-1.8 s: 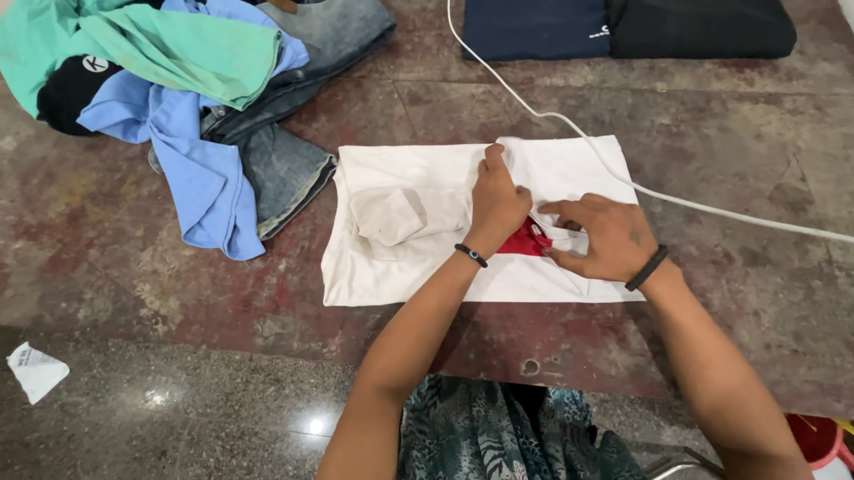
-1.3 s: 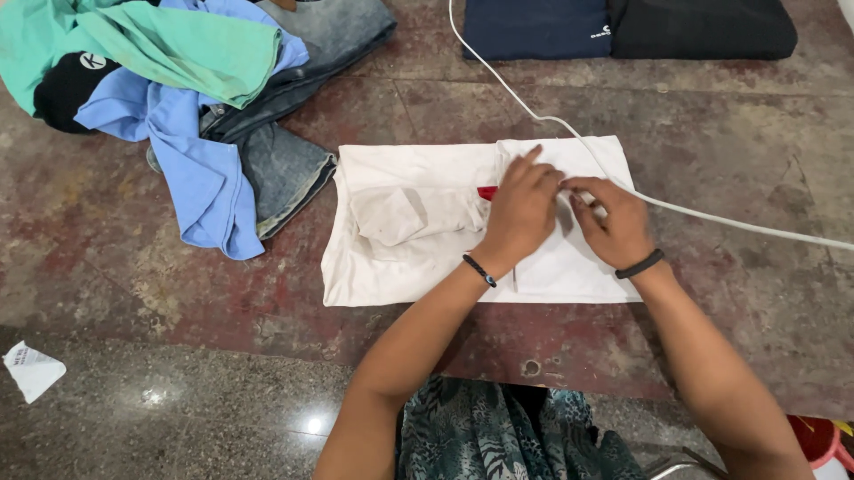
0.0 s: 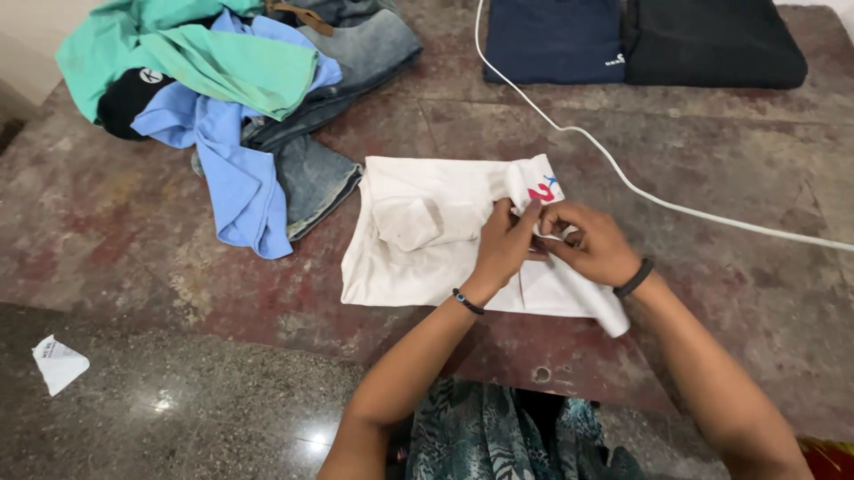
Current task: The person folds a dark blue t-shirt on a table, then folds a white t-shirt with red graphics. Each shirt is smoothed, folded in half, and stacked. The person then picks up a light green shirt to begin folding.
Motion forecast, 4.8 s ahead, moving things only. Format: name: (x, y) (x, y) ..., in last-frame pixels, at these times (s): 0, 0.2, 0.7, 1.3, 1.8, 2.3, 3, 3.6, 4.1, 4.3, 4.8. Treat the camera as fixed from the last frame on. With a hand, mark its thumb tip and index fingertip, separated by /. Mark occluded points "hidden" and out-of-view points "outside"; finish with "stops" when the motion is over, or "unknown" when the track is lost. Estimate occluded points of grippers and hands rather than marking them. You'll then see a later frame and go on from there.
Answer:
white t-shirt with red and blue graphics: (480, 240) (474, 222) (442, 210) (435, 218) (426, 220) (430, 200) (424, 193) (416, 101) (455, 191) (464, 194) (483, 220)
left hand: (534, 206)/(530, 214) (464, 178)/(460, 179) (393, 172)/(385, 155) (438, 187)/(414, 156) (425, 195)/(398, 161) (461, 198)/(444, 176) (403, 258)/(401, 199) (499, 230)/(468, 159) (479, 240)/(471, 213) (470, 249)/(462, 215) (433, 234)/(413, 206)
right hand: (549, 245)/(545, 228) (521, 212)/(510, 193) (445, 219)/(429, 182) (442, 212)/(433, 176) (448, 242)/(447, 193) (466, 185)/(472, 175) (448, 162)/(460, 155) (431, 129)/(424, 102) (478, 225)/(459, 188) (495, 216)/(490, 174) (539, 212)/(540, 205)

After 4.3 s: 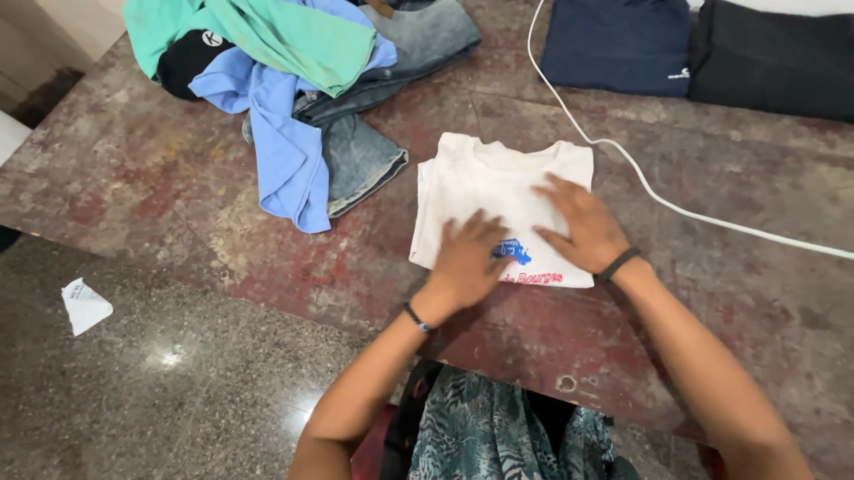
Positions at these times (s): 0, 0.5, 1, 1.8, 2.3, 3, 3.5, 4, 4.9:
white t-shirt with red and blue graphics: (507, 207) (521, 234) (656, 240) (627, 16) (612, 44) stops
light green shirt: (260, 29) (260, 29) (260, 29) (260, 29) (260, 29) (260, 29) (260, 29) (271, 45) (392, 110)
left hand: (508, 261)/(504, 227) (473, 242)/(454, 212) (582, 237)/(592, 218) (577, 55)/(564, 31) (559, 85)/(563, 51) (461, 197)/(459, 175) (332, 115)/(324, 94) (364, 138)/(356, 108) (596, 220)/(605, 186)
right hand: (538, 231)/(538, 190) (578, 233)/(579, 226) (730, 210)/(716, 182) (685, 46)/(701, 31) (667, 96)/(675, 85) (482, 197)/(473, 172) (354, 135)/(335, 111) (383, 137)/(355, 118) (606, 224)/(620, 194)

